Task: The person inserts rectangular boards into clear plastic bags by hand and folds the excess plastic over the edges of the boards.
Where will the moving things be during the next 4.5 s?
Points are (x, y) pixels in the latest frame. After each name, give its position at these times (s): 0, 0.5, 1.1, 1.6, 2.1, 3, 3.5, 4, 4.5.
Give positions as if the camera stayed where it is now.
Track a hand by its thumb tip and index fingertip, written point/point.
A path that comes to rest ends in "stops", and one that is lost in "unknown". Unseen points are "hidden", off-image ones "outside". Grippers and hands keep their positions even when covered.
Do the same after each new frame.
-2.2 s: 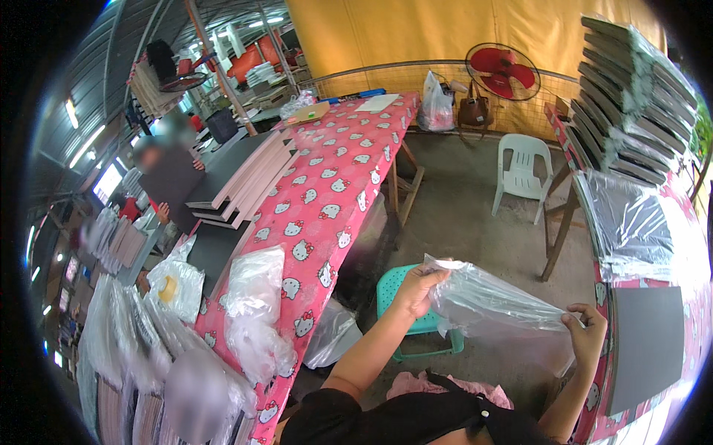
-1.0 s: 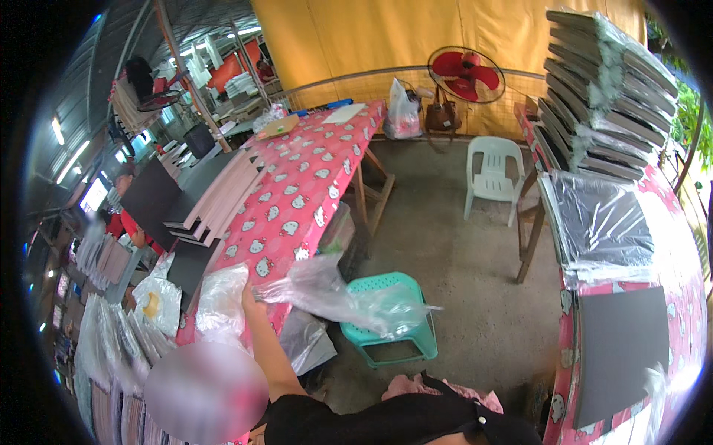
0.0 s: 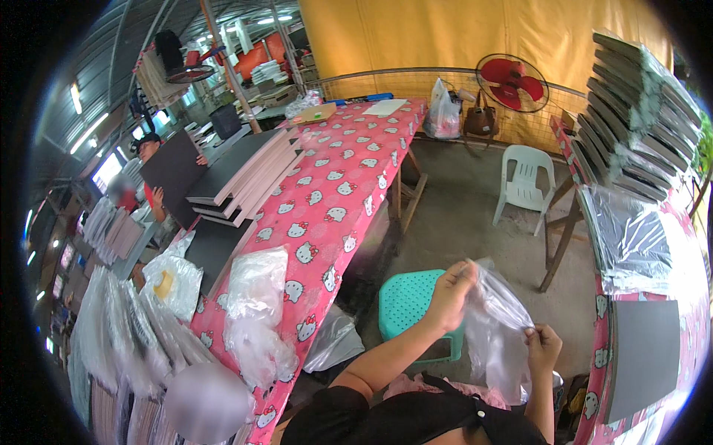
clear plastic bag: (498, 332) (499, 332) (564, 361) (604, 379) (618, 388) (612, 361) (609, 367) (566, 364) (653, 331)
black and white board: (644, 356) (644, 356) (644, 356) (644, 356) (644, 356) (644, 356) (639, 361) (614, 364) (646, 341)
left hand: (471, 271)/(478, 276) (482, 275)/(487, 289) (506, 333)/(501, 324) (595, 336)/(602, 337) (607, 325)/(608, 329) (622, 296)/(619, 301) (617, 316)/(612, 312) (583, 299)/(579, 298) (647, 251)/(651, 248)
right hand: (528, 331)/(530, 333) (538, 381)/(538, 375) (582, 376)/(578, 369) (614, 415)/(614, 414) outside/(613, 437) (601, 427)/(604, 432) (602, 427)/(599, 434) (551, 425)/(559, 429) unknown

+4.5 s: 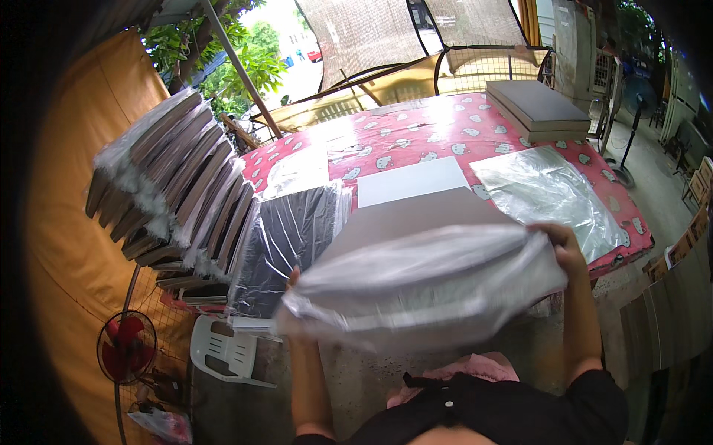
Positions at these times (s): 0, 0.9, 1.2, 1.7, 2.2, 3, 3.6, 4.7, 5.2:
clear plastic bag: (423, 287) (385, 123) (396, 151) (424, 244) (429, 274) (295, 253) (299, 260) (293, 251) (293, 251)
black and white board: (418, 256) (390, 135) (406, 177) (437, 288) (430, 284) (297, 254) (298, 260) (293, 251) (293, 251)
clear plastic bag: (548, 198) (548, 198) (548, 198) (548, 198) (548, 198) (548, 198) (548, 198) (482, 259) (434, 303)
left hand: (308, 284)/(304, 270) (311, 178)/(292, 172) (322, 178)/(304, 164) (374, 268)/(358, 250) (354, 345)/(344, 326) (220, 307)/(198, 303) (326, 314)/(320, 298) (477, 319)/(448, 241) (363, 291)/(352, 279)
right hand: (554, 248)/(530, 233) (484, 133)/(482, 118) (477, 125)/(489, 116) (492, 256)/(486, 229) (533, 316)/(528, 296) (376, 311)/(372, 306) (348, 320)/(341, 313) (466, 265)/(470, 259) (473, 270)/(476, 261)

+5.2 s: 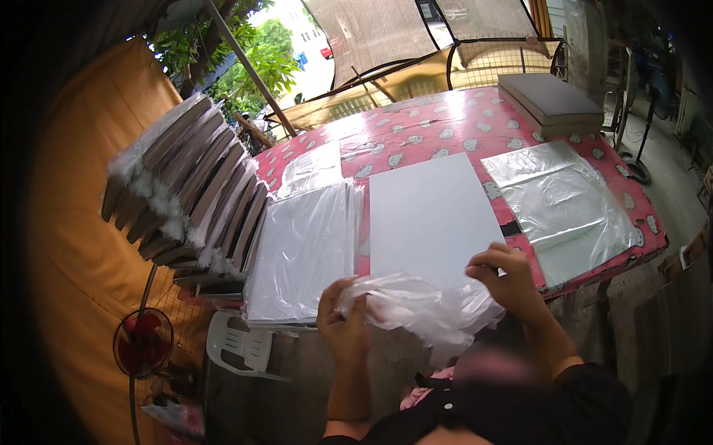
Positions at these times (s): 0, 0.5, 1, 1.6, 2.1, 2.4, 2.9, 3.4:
clear plastic bag: (423, 309) (492, 290) (534, 266) (522, 264) (522, 246) (502, 264) (489, 275) (499, 279)
left hand: (361, 293)/(350, 281) (430, 289)/(426, 283) (441, 288)/(440, 281) (415, 283)/(398, 265) (374, 272)/(377, 266) (352, 280)/(347, 278) (367, 277)/(375, 277) (340, 305)/(345, 294)
right hand: (472, 273)/(475, 264) (526, 251)/(527, 252) (560, 230)/(559, 224) (589, 214)/(590, 211) (572, 212)/(575, 208) (546, 245)/(547, 233) (534, 273)/(535, 277) (545, 297)/(535, 299)

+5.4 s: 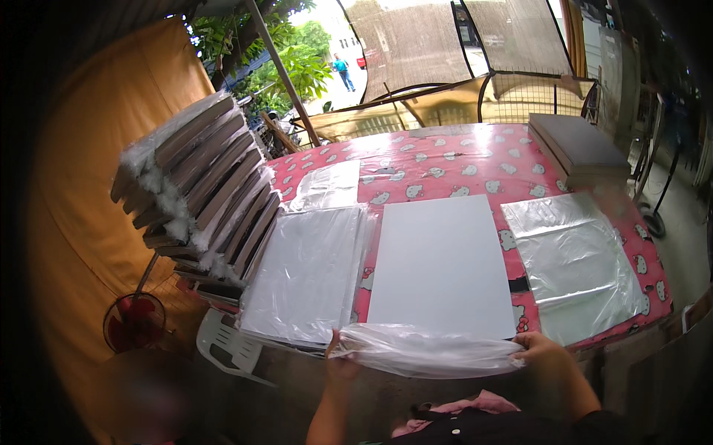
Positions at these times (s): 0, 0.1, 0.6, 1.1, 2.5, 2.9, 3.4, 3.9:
clear plastic bag: (429, 350) (438, 341) (445, 344) (445, 346) (431, 381) (434, 382) (436, 378) (441, 374)
white rectangular board: (440, 267) (440, 267) (441, 272) (440, 273) (436, 307) (438, 305) (440, 305) (445, 304)
left hand: (339, 329)/(346, 332) (350, 327)/(356, 332) (377, 336)/(369, 329) (381, 337)/(377, 346) (350, 367)/(350, 367) (348, 368)/(349, 368) (353, 364)/(353, 358) (350, 356)/(355, 349)
right hand: (514, 354)/(510, 345) (515, 342)/(515, 333) (520, 338)/(521, 328) (518, 339)/(520, 327) (509, 384)/(513, 368) (511, 374)/(518, 355) (519, 366)/(522, 353) (527, 363)/(523, 356)

